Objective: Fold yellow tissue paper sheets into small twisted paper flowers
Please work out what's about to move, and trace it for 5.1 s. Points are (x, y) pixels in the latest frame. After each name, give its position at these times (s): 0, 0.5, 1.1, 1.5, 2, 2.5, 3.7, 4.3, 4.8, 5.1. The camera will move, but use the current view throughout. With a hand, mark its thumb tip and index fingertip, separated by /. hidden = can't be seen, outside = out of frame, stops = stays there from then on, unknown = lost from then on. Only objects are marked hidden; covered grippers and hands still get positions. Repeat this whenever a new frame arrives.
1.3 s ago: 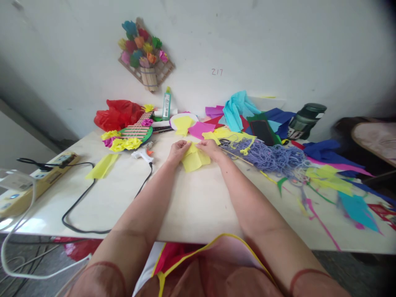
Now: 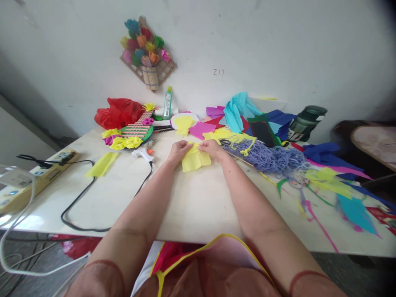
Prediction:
yellow tissue paper sheet: (196, 158) (196, 159) (196, 160) (197, 161) (196, 160) (196, 160) (195, 159) (197, 158) (194, 149) (196, 150)
left hand: (195, 145)/(191, 149) (196, 146)/(192, 148) (195, 145)/(192, 148) (196, 145)/(193, 148) (194, 145)/(191, 147) (194, 144)/(191, 148) (194, 143)/(191, 149) (193, 143)/(191, 149) (187, 138)/(185, 143) (189, 141)/(186, 145)
right hand: (196, 148)/(198, 149) (197, 147)/(200, 151) (196, 147)/(200, 151) (197, 147)/(200, 151) (196, 147)/(200, 151) (195, 147)/(199, 151) (197, 146)/(197, 148) stops

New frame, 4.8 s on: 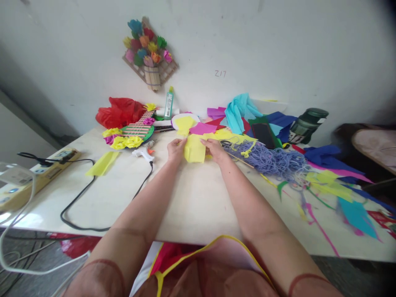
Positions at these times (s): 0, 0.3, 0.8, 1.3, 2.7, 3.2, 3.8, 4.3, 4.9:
left hand: (188, 139)/(186, 144) (189, 141)/(187, 145) (188, 142)/(187, 147) (187, 143)/(188, 147) (188, 142)/(188, 145) (190, 144)/(188, 148) (191, 143)/(191, 147) (193, 144)/(193, 147) (195, 145)/(193, 148)
right hand: (200, 140)/(200, 143) (199, 143)/(203, 146) (198, 146)/(197, 147) (198, 146)/(199, 148) (199, 149)/(194, 146) (199, 149)/(193, 148) (198, 144)/(197, 144) stops

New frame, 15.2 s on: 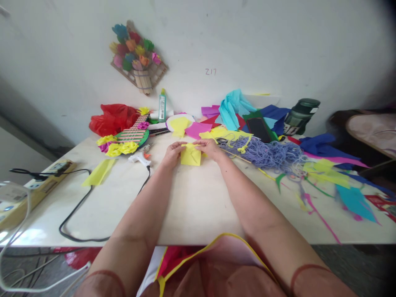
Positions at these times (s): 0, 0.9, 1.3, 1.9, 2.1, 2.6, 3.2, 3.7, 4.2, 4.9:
right hand: (195, 148)/(192, 144) (195, 145)/(196, 148) (194, 146)/(195, 148) (194, 146)/(196, 149) (193, 147)/(195, 150) (196, 140)/(195, 147) (196, 144)/(198, 147) (195, 142)/(197, 147) (194, 145)/(196, 148) (196, 140)/(198, 143)

